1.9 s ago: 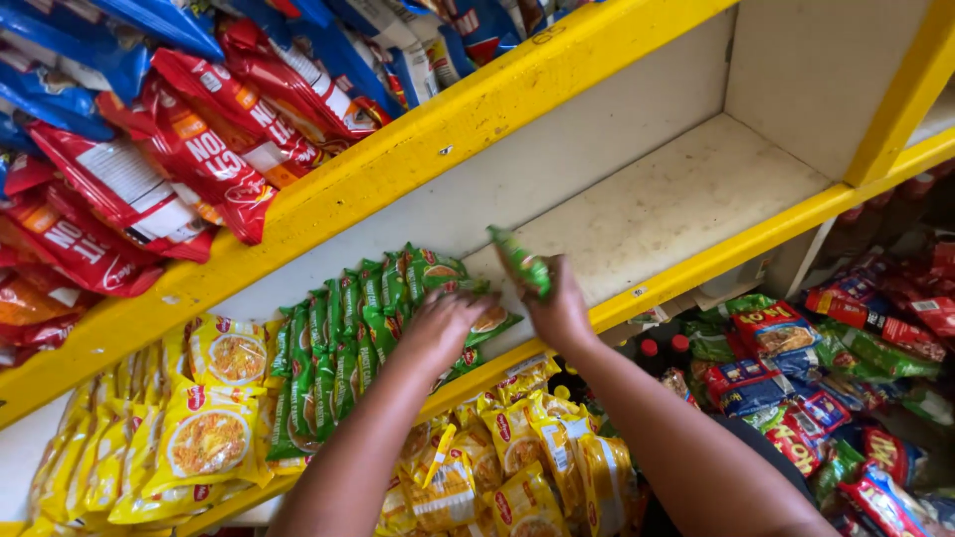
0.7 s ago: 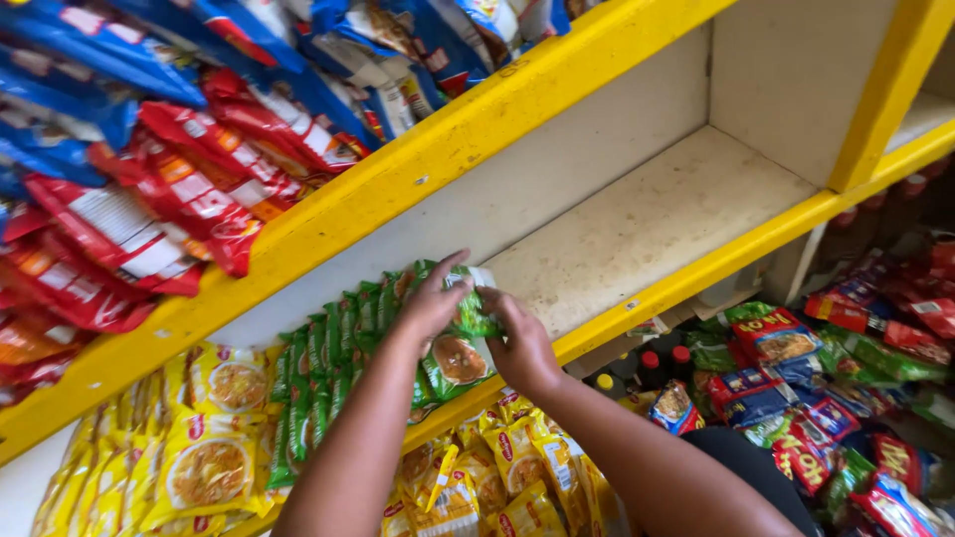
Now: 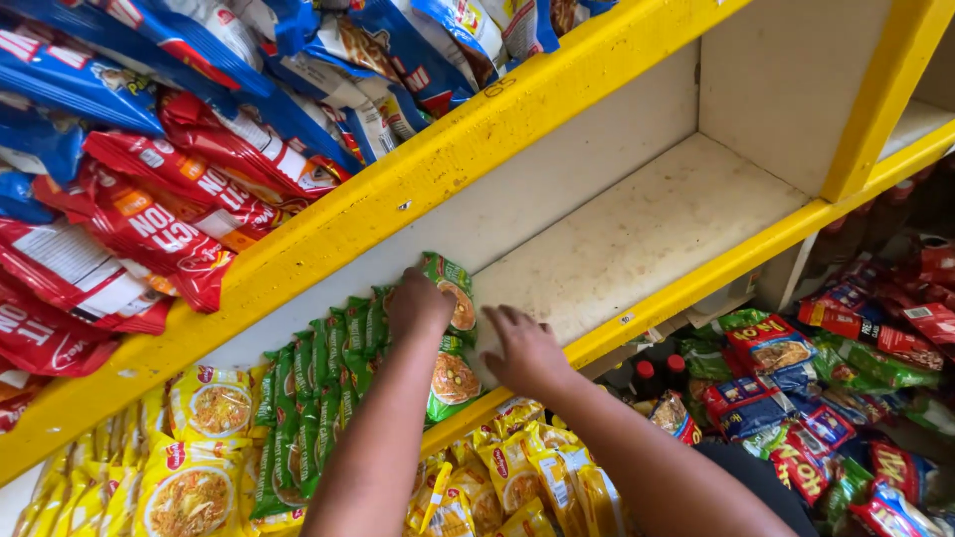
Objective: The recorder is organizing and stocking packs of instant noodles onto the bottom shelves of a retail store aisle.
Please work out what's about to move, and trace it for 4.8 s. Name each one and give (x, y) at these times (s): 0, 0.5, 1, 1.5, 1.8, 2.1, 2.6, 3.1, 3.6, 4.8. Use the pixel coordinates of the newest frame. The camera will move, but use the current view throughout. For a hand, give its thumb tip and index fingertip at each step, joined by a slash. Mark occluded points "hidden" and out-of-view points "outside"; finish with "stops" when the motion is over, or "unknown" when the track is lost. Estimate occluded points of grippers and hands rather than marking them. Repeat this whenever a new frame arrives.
green noodle pack: (451, 292) (444, 266) (403, 294) stops
yellow noodle pack: hidden hidden hidden hidden hidden (594, 417) (594, 417) (586, 413) (598, 412) (674, 437)
left hand: (453, 288)/(422, 277) (482, 299)/(467, 267) (474, 304)/(455, 277) (496, 352)/(487, 340) (525, 380)/(507, 331) (503, 378)/(498, 338) (497, 375)/(499, 334) (494, 369)/(494, 328) (503, 374)/(500, 329) (592, 527)/(590, 488)
right hand: (485, 354)/(491, 302) (465, 408)/(463, 376) (453, 421)/(452, 375) (497, 379)/(501, 346) (592, 336)/(590, 324) (793, 392)/(794, 392) (711, 385)/(713, 357) (608, 417)/(589, 399) (610, 451)/(596, 428) (591, 457)/(604, 435)

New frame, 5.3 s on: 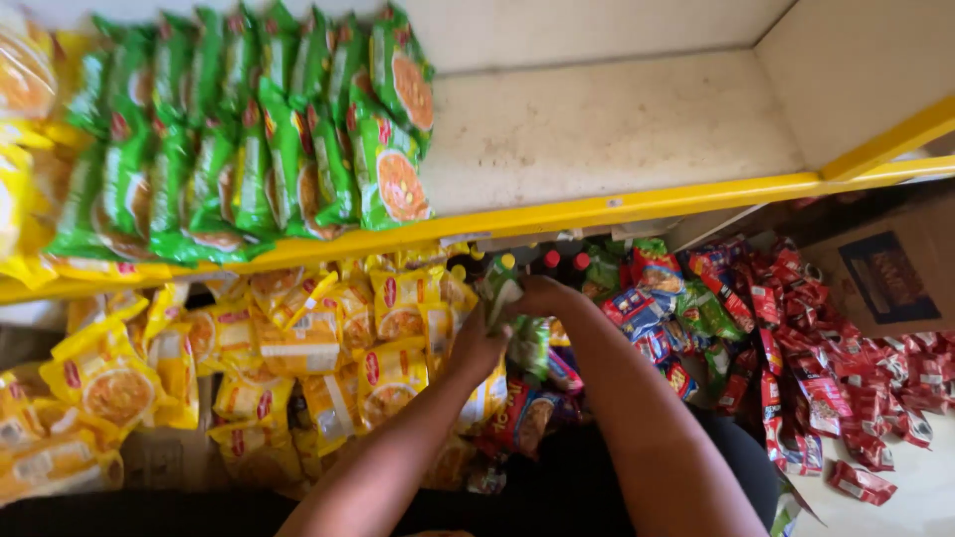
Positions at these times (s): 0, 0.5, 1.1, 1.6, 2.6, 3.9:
green noodle pack: (527, 343) (478, 322) (400, 375) (391, 351) (407, 138) (410, 145)
green noodle pack: (500, 295) (498, 299) (426, 206) (408, 212) (492, 163) (456, 152)
left hand: (506, 332)/(478, 298) (441, 264)/(487, 267) (355, 248)/(391, 170) (412, 272)/(413, 226) (440, 184)/(389, 105) (463, 159)/(434, 99)
right hand: (506, 316)/(510, 289) (533, 341)/(517, 271) (434, 401)/(451, 335) (436, 267)/(452, 201) (510, 177)/(498, 165) (457, 198)/(463, 151)

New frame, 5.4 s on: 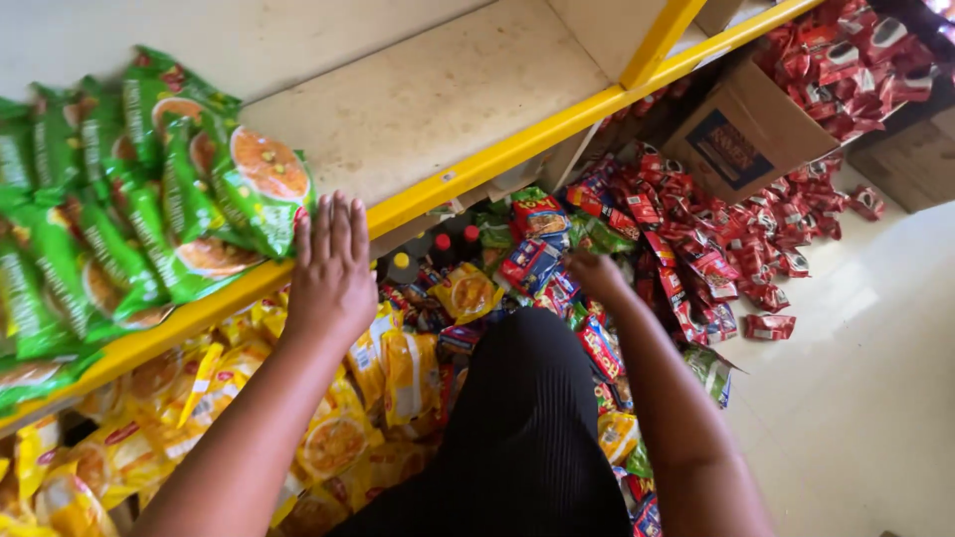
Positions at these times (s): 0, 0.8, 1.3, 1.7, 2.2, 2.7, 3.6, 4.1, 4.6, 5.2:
green noodle pack: hidden (507, 232) (507, 232) (507, 232) (507, 232) (497, 232) (676, 204) (505, 265) (235, 407) (179, 449)
bunch of green noodle packs: hidden hidden hidden (529, 280) (529, 280) (509, 281) (620, 254) (423, 479) outside outside
left hand: (364, 263)/(353, 202) (361, 266)/(367, 213) (366, 262)/(369, 207) (374, 267)/(365, 213) (376, 268)/(366, 215) (372, 268)/(363, 218) (387, 289)/(351, 205) (456, 474)/(406, 426) outside (4, 526)/(51, 435)
right hand: (565, 259)/(567, 260) (526, 247)/(533, 227) (524, 296)/(540, 254) (589, 373)/(596, 327) (526, 253)/(542, 238) (501, 239)/(537, 233) (671, 221)/(679, 217) (568, 305)/(486, 257) (317, 423)/(260, 348) (280, 430)/(258, 353)

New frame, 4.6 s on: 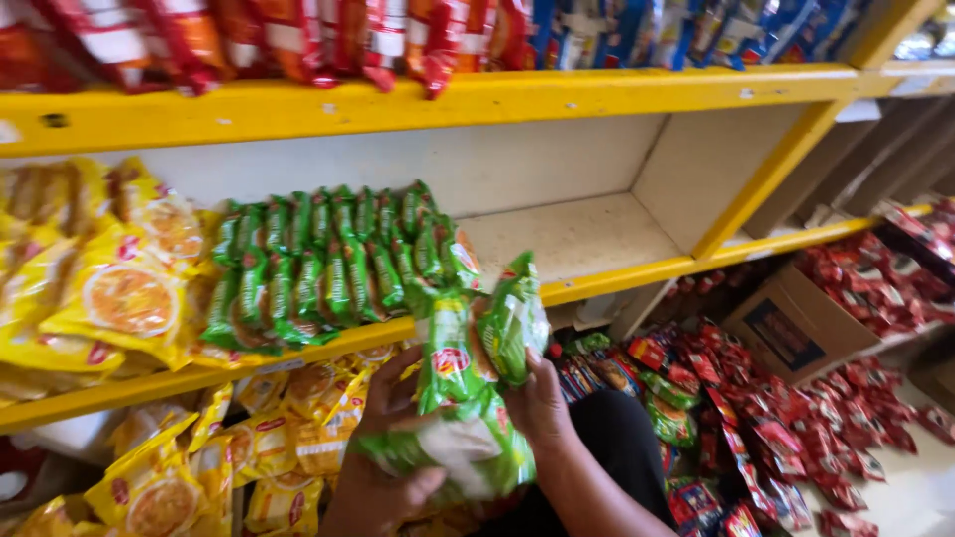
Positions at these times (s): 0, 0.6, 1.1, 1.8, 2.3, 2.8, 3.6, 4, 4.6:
green noodle pack: (515, 316) (482, 332) (417, 359) (466, 338) (306, 232) (229, 198) (202, 202) (210, 191) (273, 185)
bunch of green noodle packs: (445, 445) (356, 380) (346, 390) (359, 393) (186, 362) (153, 356) (150, 354) (167, 360) (175, 362)
left hand: (446, 458)/(426, 385) (321, 384)/(341, 351) (308, 389)/(337, 355) (330, 380)/(361, 353) (194, 363)/(191, 337) (165, 362)/(147, 342) (168, 366)/(147, 339) (180, 375)/(161, 342) (188, 368)/(171, 339)
right hand: (531, 351)/(488, 320) (503, 356)/(488, 322) (464, 400)/(439, 347) (471, 369)/(495, 323) (326, 241)/(339, 228) (213, 236)/(257, 176) (228, 259)/(222, 177) (214, 231)/(236, 166) (271, 199)/(298, 171)

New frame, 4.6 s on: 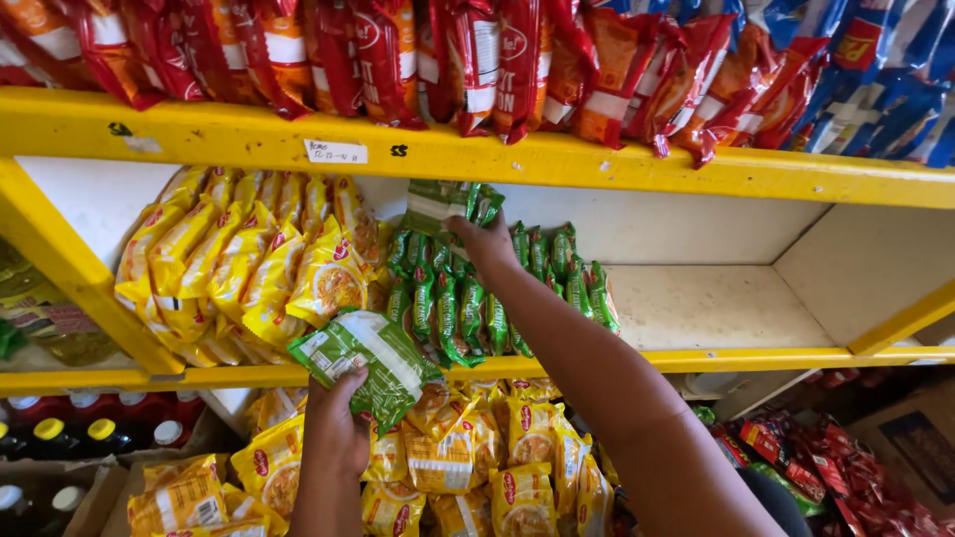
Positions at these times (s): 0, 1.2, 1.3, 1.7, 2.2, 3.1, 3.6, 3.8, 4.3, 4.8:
green noodle pack: (452, 209) (626, 255) (612, 258) (607, 252) (595, 251) stops
bunch of green noodle packs: (364, 365) (365, 380) (364, 375) (373, 376) (384, 368) (427, 344) (472, 358) (498, 343) (459, 202) (561, 283)
left hand: (361, 371)/(346, 338) (373, 387)/(360, 354) (373, 388)/(361, 354) (388, 394)/(383, 366) (395, 372)/(381, 341) (382, 369)/(395, 332) (410, 379)/(438, 341) (440, 382)/(444, 347) (330, 393)/(345, 358) (317, 416)/(329, 418)
right hand: (450, 222)/(472, 200) (615, 283)/(650, 250) (609, 285)/(636, 247) (601, 279)/(616, 245) (653, 283)/(641, 271) (542, 344)/(549, 324) (460, 441)/(498, 351) (470, 395)/(479, 348) (435, 222)/(478, 191) (556, 320)/(574, 295)

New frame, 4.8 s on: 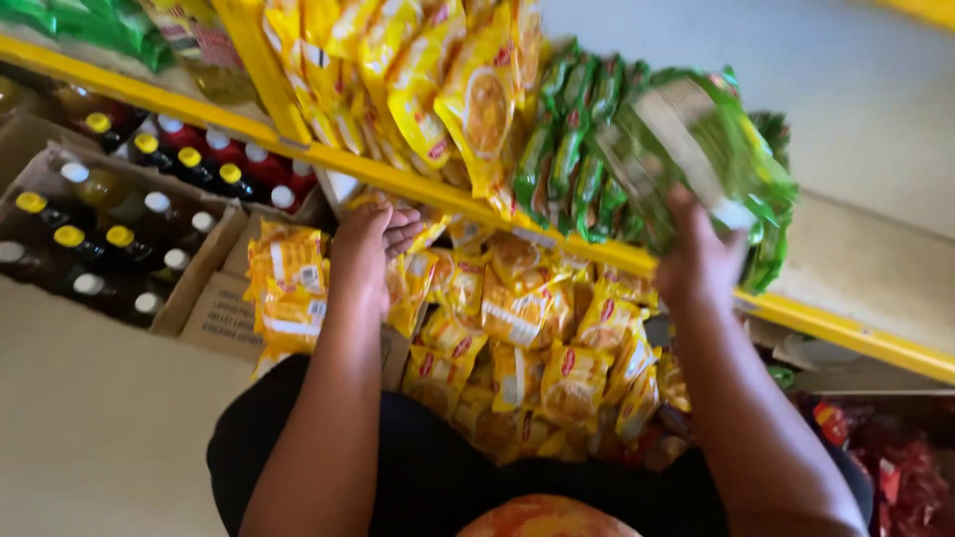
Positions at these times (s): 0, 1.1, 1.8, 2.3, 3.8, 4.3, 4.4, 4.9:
bunch of green noodle packs: (694, 157) (579, 337) (568, 319) (555, 314) stops
pair of yellow noodle packs: (289, 265) (276, 265) (308, 256) (524, 300) outside (542, 5) (538, 9) (490, 55)
left hand: (382, 207)/(393, 214) (283, 278)/(264, 277) (325, 258)/(304, 253) (485, 334)/(471, 288) (404, 196)/(411, 201) (370, 185)/(380, 192) (363, 185)/(373, 190) (374, 196)/(381, 197)
right hand: (680, 193)/(716, 172) (594, 351)/(594, 321) (596, 354)/(619, 318) (485, 377)/(485, 336) (523, 29)/outside outside outside (472, 82)/(524, 42)

